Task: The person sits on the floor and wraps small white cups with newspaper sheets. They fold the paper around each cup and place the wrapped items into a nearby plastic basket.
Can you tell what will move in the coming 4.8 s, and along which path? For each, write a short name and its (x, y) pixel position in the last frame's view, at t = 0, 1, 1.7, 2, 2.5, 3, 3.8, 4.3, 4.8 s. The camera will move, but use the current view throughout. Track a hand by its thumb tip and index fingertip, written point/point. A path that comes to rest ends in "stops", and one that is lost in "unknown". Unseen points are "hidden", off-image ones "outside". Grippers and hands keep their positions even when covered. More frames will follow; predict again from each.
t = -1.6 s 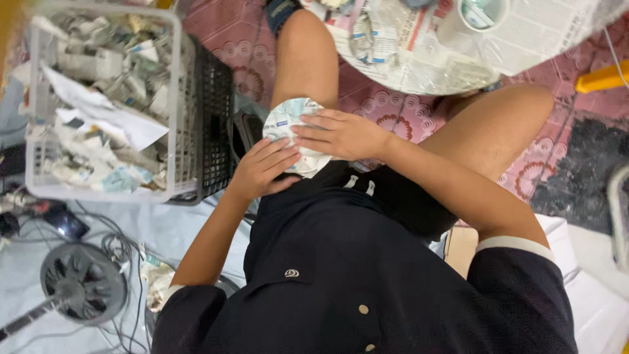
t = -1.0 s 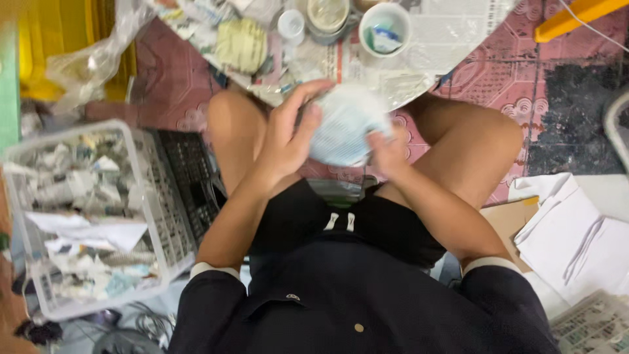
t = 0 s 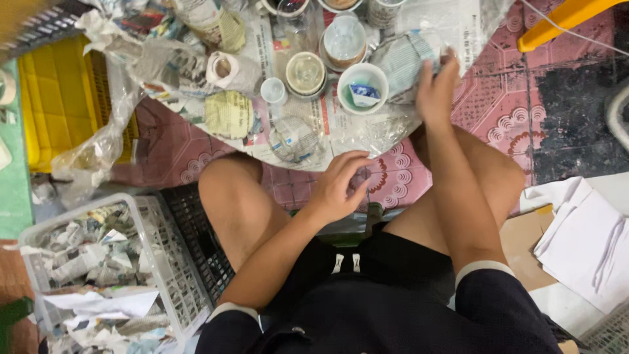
newspaper sheet with blue headline and photo: hidden hidden hidden hidden (215, 285) (304, 199) (299, 204) (272, 184) (283, 209)
left hand: (366, 184)/(369, 161) (171, 289)/(166, 284) (141, 274)/(138, 275) (89, 316)/(82, 322) (191, 300)/(186, 291) (266, 207)/(265, 199) (290, 211)/(291, 199) (243, 196)/(246, 178) (263, 205)/(266, 193)
right hand: (428, 60)/(452, 46) (179, 314)/(157, 296) (178, 318)/(159, 311) (178, 318)/(160, 312) (222, 256)/(207, 239) (326, 182)/(330, 176) (300, 239)/(303, 192) (309, 195)/(314, 190) (300, 205)/(297, 197)

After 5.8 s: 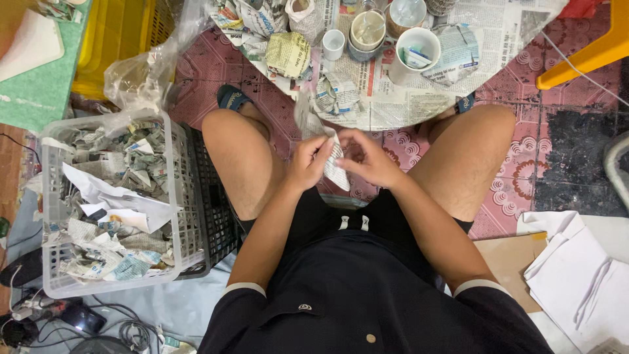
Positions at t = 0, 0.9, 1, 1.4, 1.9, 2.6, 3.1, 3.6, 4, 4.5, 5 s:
newspaper sheet with blue headline and photo: (326, 148) (327, 153) (328, 149) (308, 147) (348, 121) (349, 128) (330, 117) (324, 128) (300, 147) (281, 147) (290, 141)
left hand: (331, 143)/(329, 151) (358, 173)/(346, 167) (358, 174)/(347, 168) (358, 176)/(345, 169) (350, 156)/(347, 156) (310, 128)/(316, 134) (321, 132)/(318, 121) (304, 122)/(306, 114) (263, 149)/(214, 132) (292, 134)/(268, 94) (294, 133)/(281, 92)
right hand: (338, 162)/(338, 138) (356, 134)/(352, 139) (349, 142)/(348, 148) (348, 153)/(340, 157) (362, 136)/(362, 145) (383, 124)/(376, 132) (375, 136)/(374, 145) (355, 138)/(358, 121) (336, 133)/(333, 126) (300, 124)/(300, 105) outside

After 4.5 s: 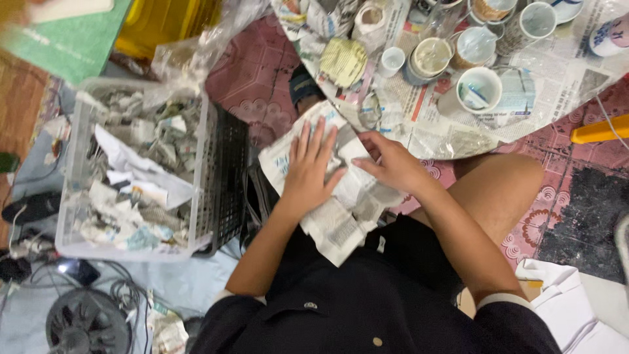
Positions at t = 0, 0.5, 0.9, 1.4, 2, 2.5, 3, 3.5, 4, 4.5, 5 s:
newspaper sheet with blue headline and photo: (332, 179) (346, 177) (347, 164) (343, 167) (336, 196) (315, 193) (313, 194) (305, 196) (322, 204) (313, 196) (306, 198)
glossy black spoon-shaped dish: hidden outside outside outside outside (325, 144) (313, 190) (308, 192) hidden hidden hidden
left hand: (346, 169)/(334, 126) (349, 168)/(346, 126) (349, 166)/(347, 125) (350, 169)/(349, 128) (345, 177)/(344, 140) (333, 213)/(331, 196) (264, 190)/(250, 180) (267, 190)/(264, 182) (318, 227)/(313, 202) (310, 222)/(313, 202) (299, 202)/(283, 164)
right hand: (356, 160)/(359, 139) outside outside outside outside (348, 120)/(358, 111) (332, 177)/(337, 172) (327, 178)/(335, 176) (339, 189)/(355, 158) (333, 190)/(325, 183) (317, 227)/(306, 198)

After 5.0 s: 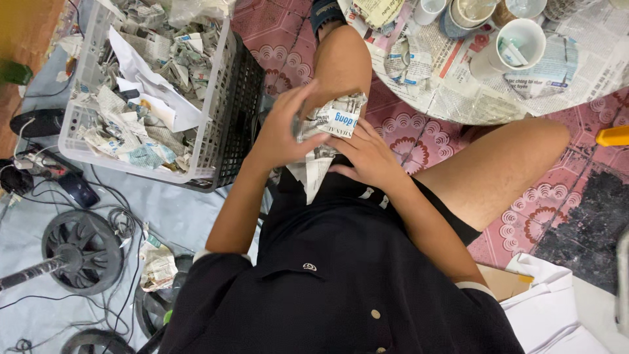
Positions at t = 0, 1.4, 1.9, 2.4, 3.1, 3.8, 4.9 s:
newspaper sheet with blue headline and photo: (326, 136) (323, 137) (323, 134) (322, 134) (345, 122) (304, 180) (431, 175)
left hand: (320, 137)/(309, 90) (330, 121)/(331, 103) (323, 152)/(322, 107) (309, 144)/(318, 107) (339, 146)/(335, 113) (293, 214)/(286, 182) (409, 172)/(416, 163)
right hand: (332, 172)/(326, 138) (331, 146)/(332, 111) (338, 135)/(328, 110) (332, 158)/(315, 140) (367, 135)/(350, 124) (317, 197)/(313, 174) (466, 192)/(448, 170)

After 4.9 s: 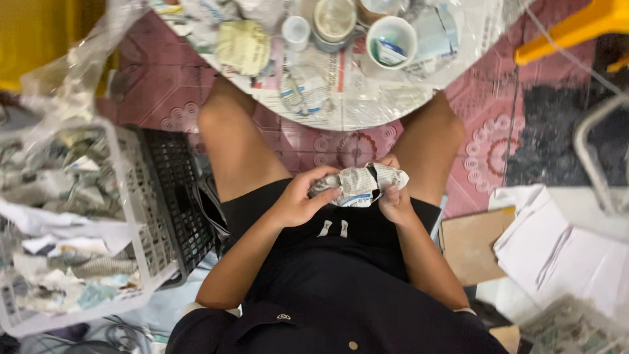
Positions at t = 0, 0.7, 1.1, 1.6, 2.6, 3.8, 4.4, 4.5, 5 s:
newspaper sheet with blue headline and photo: (359, 185) (453, 99) outside outside hidden hidden (519, 41) stops
creased newspaper piece with dense text: hidden hidden hidden hidden hidden (136, 218) (349, 154) (347, 147) (346, 135)
left hand: (337, 193)/(342, 179) (406, 131)/(405, 119) (429, 143)/(429, 126) (425, 169)/(429, 156) (175, 204)/(174, 195) (135, 230)/(122, 224) (344, 164)/(342, 155) (338, 153)/(341, 147) (314, 137)/(321, 131)
right hand: (393, 191)/(376, 168) (448, 142)/(444, 132) (496, 57)/(510, 47) (481, 34)/(489, 16) (234, 244)/(214, 241) (245, 243)/(230, 234) (352, 166)/(352, 160) (356, 155)/(359, 155) (380, 136)/(376, 138)

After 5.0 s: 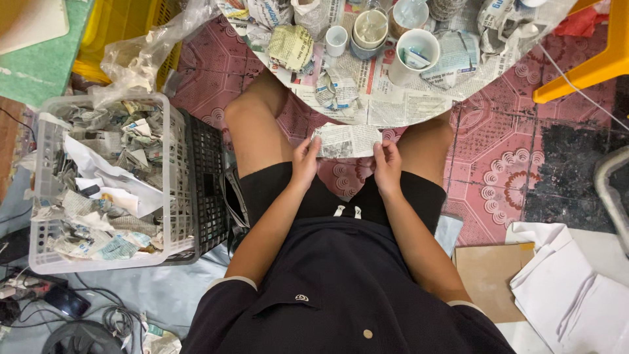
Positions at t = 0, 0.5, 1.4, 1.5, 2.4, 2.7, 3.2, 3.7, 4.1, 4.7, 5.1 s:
creased newspaper piece with dense text: (347, 141) (351, 148) (305, 132) (305, 135) (341, 130) (338, 133) (319, 156) (310, 151) (271, 159) (295, 177) (341, 152)
left hand: (317, 138)/(325, 135) (324, 150)/(326, 158) (315, 147)/(314, 142) (315, 148)/(315, 145) (321, 146)/(323, 147) (337, 167)/(334, 159) (337, 165)/(336, 163) (246, 159)/(252, 166) (206, 190)/(191, 182) (304, 168)/(291, 131) (349, 107)/(344, 103)
right hand: (378, 145)/(375, 147) (380, 143)/(385, 138) (356, 154)/(360, 155) (362, 153)/(360, 154) (358, 151)/(365, 142) (355, 161)/(350, 155) (339, 176)/(341, 165) (363, 152)/(360, 147) (334, 171)/(343, 164) (333, 167)/(339, 144) (381, 120)/(387, 96)

